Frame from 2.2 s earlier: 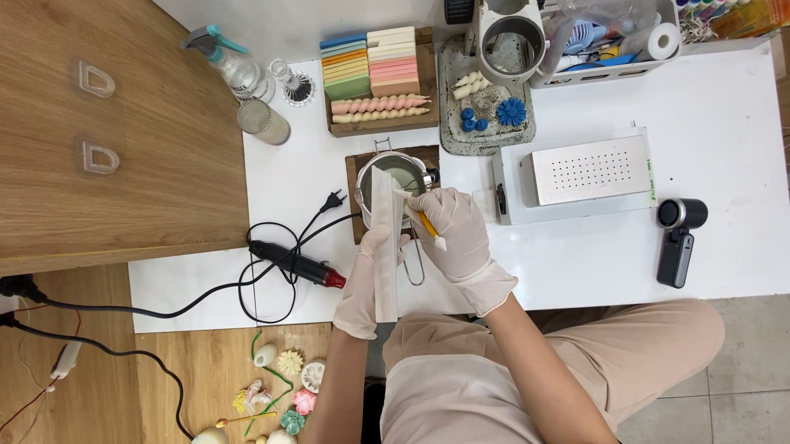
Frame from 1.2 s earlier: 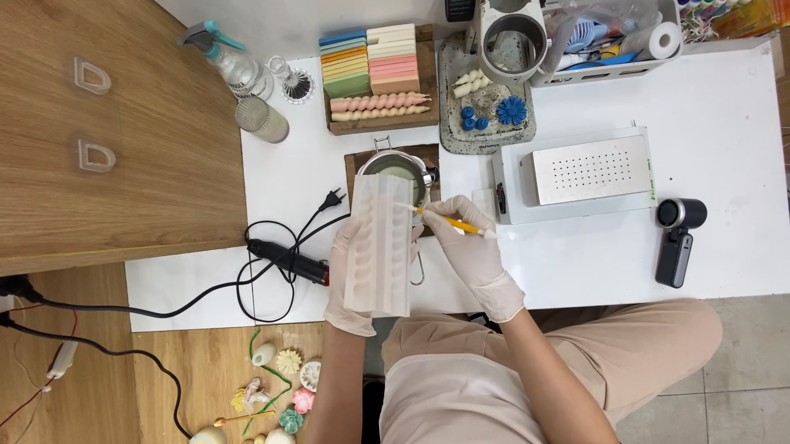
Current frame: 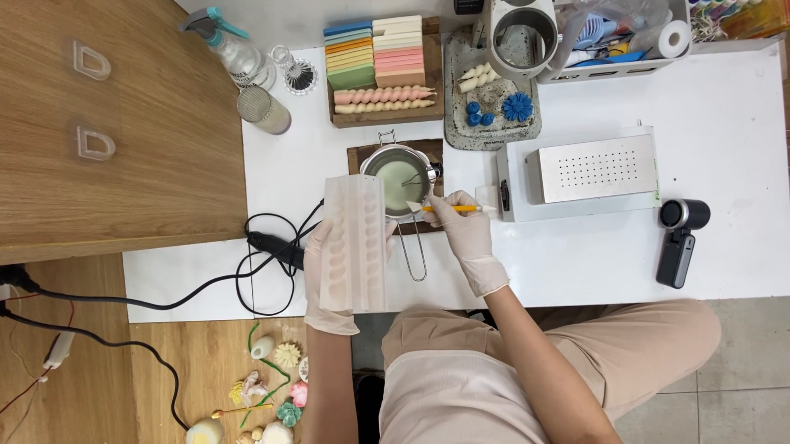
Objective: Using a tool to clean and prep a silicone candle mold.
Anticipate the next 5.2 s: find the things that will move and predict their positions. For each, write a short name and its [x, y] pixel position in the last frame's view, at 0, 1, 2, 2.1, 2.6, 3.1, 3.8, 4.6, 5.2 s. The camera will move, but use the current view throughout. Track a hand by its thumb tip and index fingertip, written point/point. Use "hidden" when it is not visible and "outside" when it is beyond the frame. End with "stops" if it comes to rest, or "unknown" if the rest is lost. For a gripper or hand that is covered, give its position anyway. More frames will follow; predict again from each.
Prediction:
translucent silicone candle mold: [353, 243] [358, 242] [358, 242] [357, 243] [357, 243] [346, 242] [348, 242] [357, 235] [393, 227]
yellow-handled tool with white tips: [452, 208] [454, 216] [452, 222] [454, 222] [460, 220] [421, 238] [441, 224] [467, 235] [457, 272]
left hand: [330, 219]/[364, 198] [335, 217]/[371, 198] [335, 217]/[370, 198] [336, 217]/[371, 198] [333, 218]/[369, 199] [320, 219]/[354, 195] [322, 218]/[358, 196] [329, 215]/[366, 185] [371, 214]/[409, 188]
right hand: [434, 197]/[441, 211] [437, 206]/[442, 222] [431, 215]/[435, 220] [433, 215]/[437, 221] [445, 211]/[450, 223] [412, 236]/[415, 227] [425, 214]/[428, 222] [452, 222]/[455, 232] [433, 249]/[441, 240]

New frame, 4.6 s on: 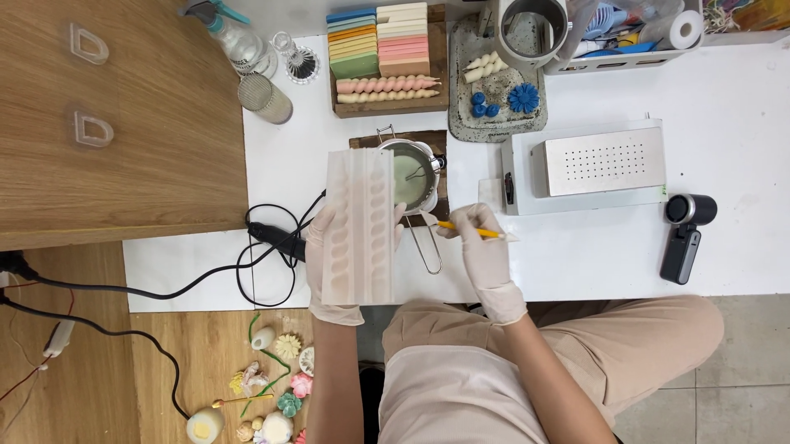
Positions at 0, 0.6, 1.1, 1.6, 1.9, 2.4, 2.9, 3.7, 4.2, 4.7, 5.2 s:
translucent silicone candle mold: [358, 227] [395, 219] [403, 221] [406, 231] [404, 238] [396, 248] [364, 235] [361, 230] [360, 228] [364, 226] [383, 225]
yellow-handled tool with white tips: [469, 229] [459, 266] [456, 266] [456, 243] [452, 222] [440, 207] [471, 198] [469, 207] [466, 211] [459, 228] [491, 214]
left hand: [330, 207]/[368, 177] [373, 206]/[411, 180] [384, 211]/[423, 188] [391, 218]/[419, 199] [388, 223]/[416, 202] [383, 230]/[410, 213] [343, 215]/[376, 196] [338, 211]/[372, 190] [338, 210]/[371, 186] [338, 209]/[372, 178] [358, 211]/[400, 186]
right hand: [454, 216]/[457, 226] [436, 243]/[444, 233] [435, 246]/[437, 233] [438, 225]/[440, 214] [438, 205]/[436, 195] [427, 197]/[425, 186] [446, 187]/[447, 195] [443, 199]/[446, 209] [443, 206]/[446, 208] [441, 217]/[447, 209] [463, 204]/[462, 202]

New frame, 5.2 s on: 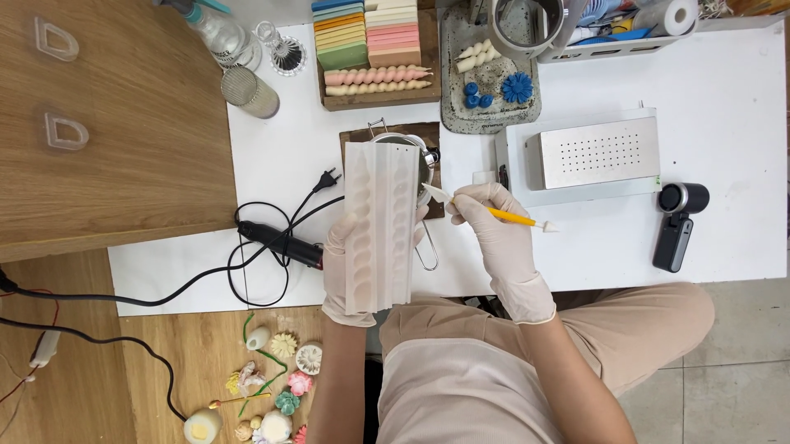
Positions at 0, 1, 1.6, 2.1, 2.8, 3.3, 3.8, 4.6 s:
translucent silicone candle mold: [380, 226] [410, 229] [411, 231] [405, 234] [392, 247] [394, 249] [391, 242] [352, 230]
yellow-handled tool with white tips: [491, 211] [482, 229] [475, 236] [457, 234] [434, 228] [435, 221] [452, 202] [449, 214]
left hand: [354, 213]/[397, 184] [395, 223]/[428, 195] [407, 231]/[424, 194] [404, 229]/[418, 198] [390, 241]/[402, 218] [393, 242]/[403, 218] [384, 235]/[403, 220] [342, 217]/[365, 191]
right hand: [462, 201]/[461, 199] [455, 209]/[464, 202] [449, 215]/[455, 207] [436, 214]/[437, 205] [418, 213]/[417, 202] [420, 206]/[420, 196] [430, 192]/[435, 185] [423, 213]/[427, 210]

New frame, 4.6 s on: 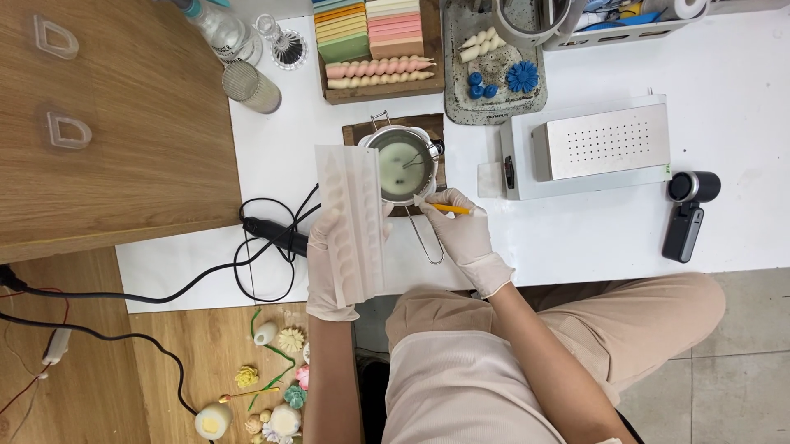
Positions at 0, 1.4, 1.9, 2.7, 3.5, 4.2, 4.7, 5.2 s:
translucent silicone candle mold: [351, 224] [348, 227] [361, 229] [462, 263] [362, 208] [369, 215] [366, 223] [495, 230]
yellow-handled tool with white tips: [449, 208] [462, 202] [481, 196] [610, 251] [500, 237] [477, 214] [513, 208] [551, 271]
left hand: [340, 212]/[363, 185] [336, 213]/[359, 184] [343, 214]/[367, 179] [417, 228]/[461, 178] [347, 178]/[363, 163] [354, 184]/[370, 176] [342, 192]/[371, 178] [449, 201]/[493, 176]
right hand: [423, 207]/[427, 204] [435, 186]/[444, 200] [453, 180]/[455, 183] [548, 206]/[547, 198] [465, 202]/[480, 164] [450, 193]/[451, 157] [483, 183]/[492, 146] [515, 245]/[510, 215]

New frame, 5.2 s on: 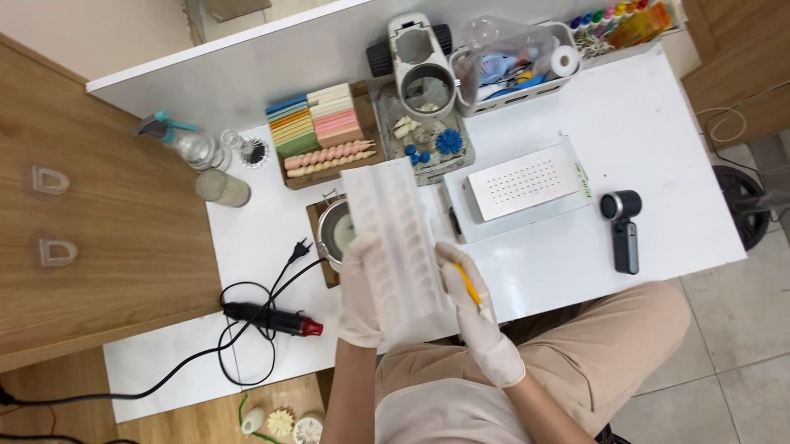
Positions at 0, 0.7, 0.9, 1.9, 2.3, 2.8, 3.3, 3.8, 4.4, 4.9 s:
translucent silicone candle mold: [397, 250] [521, 200] [516, 196] [492, 198] [492, 198] [492, 198] [492, 198] [487, 201] [505, 206] [513, 159]
yellow-handled tool with white tips: [467, 281] [594, 232] [596, 227] [552, 253] [541, 251] stops
left hand: [373, 240]/[406, 215] [452, 243]/[450, 229] [427, 257]/[430, 247] [590, 406]/[584, 354] [502, 375]/[514, 351] [368, 309]/[362, 323] [439, 306]/[431, 322] [466, 214]/[465, 209] [497, 207]/[494, 193] [453, 140]/[533, 97]
right hand: [448, 271]/[442, 248] [543, 229]/[546, 220] [548, 222]/[542, 218] [525, 252]/[516, 256] [525, 254]/[515, 256] [515, 266]/[503, 269] [576, 234]/[554, 234] [508, 251]/[504, 238] [515, 250]/[516, 240] [532, 232]/[536, 200]

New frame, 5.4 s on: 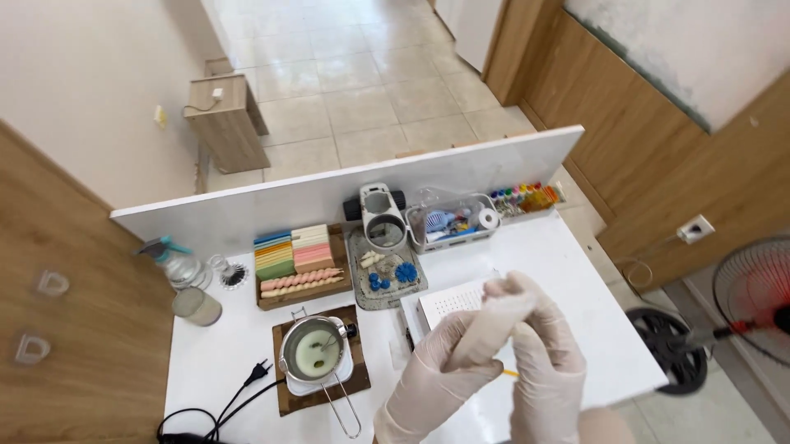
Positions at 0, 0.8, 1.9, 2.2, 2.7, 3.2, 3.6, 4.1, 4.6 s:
translucent silicone candle mold: [490, 331] [546, 430] outside [564, 441] [473, 389] [463, 374] [448, 362] [428, 369] [410, 362]
left hand: [498, 369]/[493, 326] outside/[511, 398] outside/[503, 425] [532, 435]/[506, 413] [441, 382]/[431, 360] [462, 364]/[468, 350] [444, 353]/[453, 344] [404, 337]/[421, 320] [395, 335]/[410, 320]
right hand: [515, 320]/[518, 283] [524, 421]/[532, 414] [481, 431]/[531, 428] [496, 436]/[528, 420] [464, 390]/[475, 360] [465, 372]/[481, 354] [455, 367]/[472, 353] [440, 362]/[449, 348] [429, 362]/[436, 347]

